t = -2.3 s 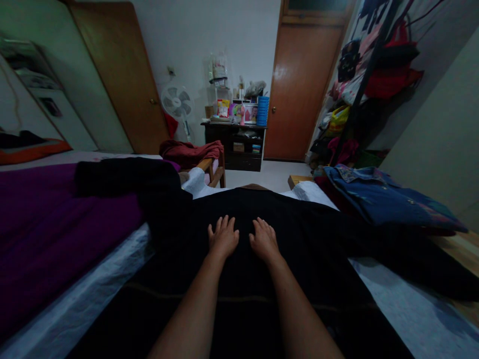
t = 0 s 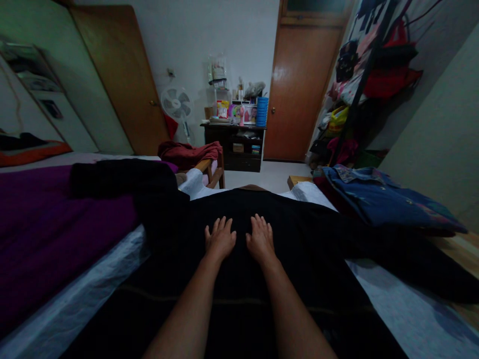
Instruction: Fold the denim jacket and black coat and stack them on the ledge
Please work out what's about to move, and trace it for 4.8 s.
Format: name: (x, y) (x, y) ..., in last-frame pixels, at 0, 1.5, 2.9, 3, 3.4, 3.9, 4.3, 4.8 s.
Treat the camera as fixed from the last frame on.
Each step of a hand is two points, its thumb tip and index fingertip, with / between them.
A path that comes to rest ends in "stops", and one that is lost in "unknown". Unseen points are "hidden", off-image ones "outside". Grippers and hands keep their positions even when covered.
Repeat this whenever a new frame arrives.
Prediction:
left hand: (234, 232)/(232, 220) (240, 206)/(237, 204) (226, 228)/(229, 222) (223, 234)/(224, 225) (228, 264)/(231, 249) (232, 272)/(230, 250) (246, 279)/(231, 251) (246, 283)/(232, 252)
right hand: (249, 235)/(252, 220) (246, 236)/(246, 222) (246, 237)/(246, 223) (247, 236)/(247, 223) (247, 236)/(249, 223) (241, 261)/(241, 243) (273, 262)/(279, 244) (271, 303)/(274, 276)

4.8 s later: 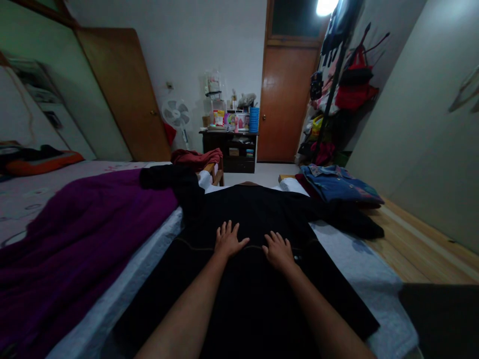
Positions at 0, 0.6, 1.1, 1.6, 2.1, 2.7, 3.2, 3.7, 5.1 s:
left hand: (248, 239)/(237, 224) (259, 260)/(258, 244) (252, 271)/(244, 249) (246, 266)/(239, 248) (227, 249)/(224, 240) (220, 240)/(218, 240) (216, 235)/(216, 238) (216, 240)/(216, 239) (217, 239)/(218, 241)
right hand: (263, 246)/(265, 235) (269, 249)/(272, 237) (265, 254)/(263, 240) (256, 265)/(261, 247) unknown

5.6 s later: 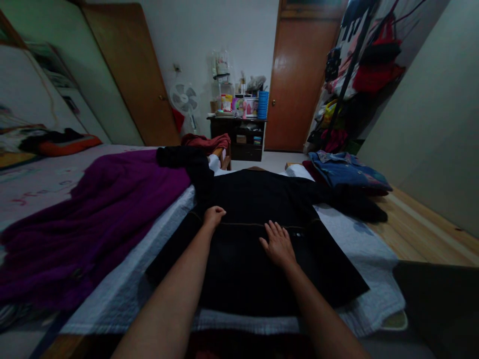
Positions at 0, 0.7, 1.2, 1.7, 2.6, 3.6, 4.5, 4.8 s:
left hand: (224, 213)/(224, 212) (221, 211)/(222, 212) (226, 215)/(226, 216) (217, 210)/(219, 210) (222, 211)/(223, 213) (242, 233)/(243, 238) (252, 234)/(251, 222) (255, 235)/(251, 222)

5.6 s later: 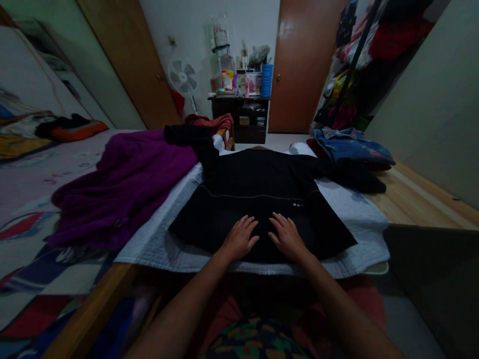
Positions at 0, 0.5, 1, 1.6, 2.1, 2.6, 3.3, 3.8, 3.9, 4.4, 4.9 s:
left hand: (257, 237)/(258, 223) (256, 234)/(254, 219) (254, 234)/(251, 217) (240, 228)/(236, 216) (226, 219)/(220, 208) (265, 224)/(267, 213) (271, 211)/(268, 199) (273, 215)/(270, 202) (273, 215)/(271, 202) (310, 233)/(306, 216) (302, 219)/(303, 212)
right hand: (272, 233)/(270, 219) (273, 232)/(270, 221) (274, 231)/(272, 221) (264, 232)/(260, 221) (265, 232)/(263, 221) (281, 226)/(284, 215) (281, 227)/(281, 214) (299, 228)/(299, 218) (305, 222)/(302, 212) (326, 217)/(330, 207) (312, 217)/(309, 206)

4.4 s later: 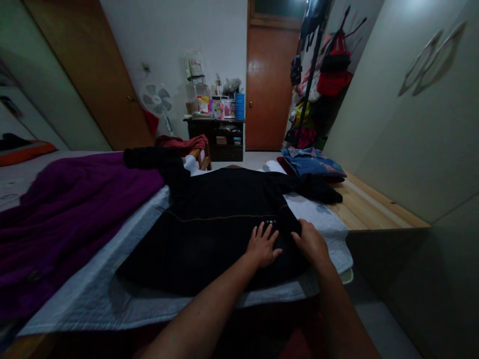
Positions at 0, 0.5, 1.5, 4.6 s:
black coat: (228, 214) (226, 213) (227, 212) (219, 210)
left hand: (282, 250)/(278, 232) (274, 236)/(275, 229) (267, 235)/(273, 226) unknown
right hand: (295, 232)/(298, 221) (282, 234)/(279, 222) (294, 183)/(298, 178) (249, 244)/(239, 233)

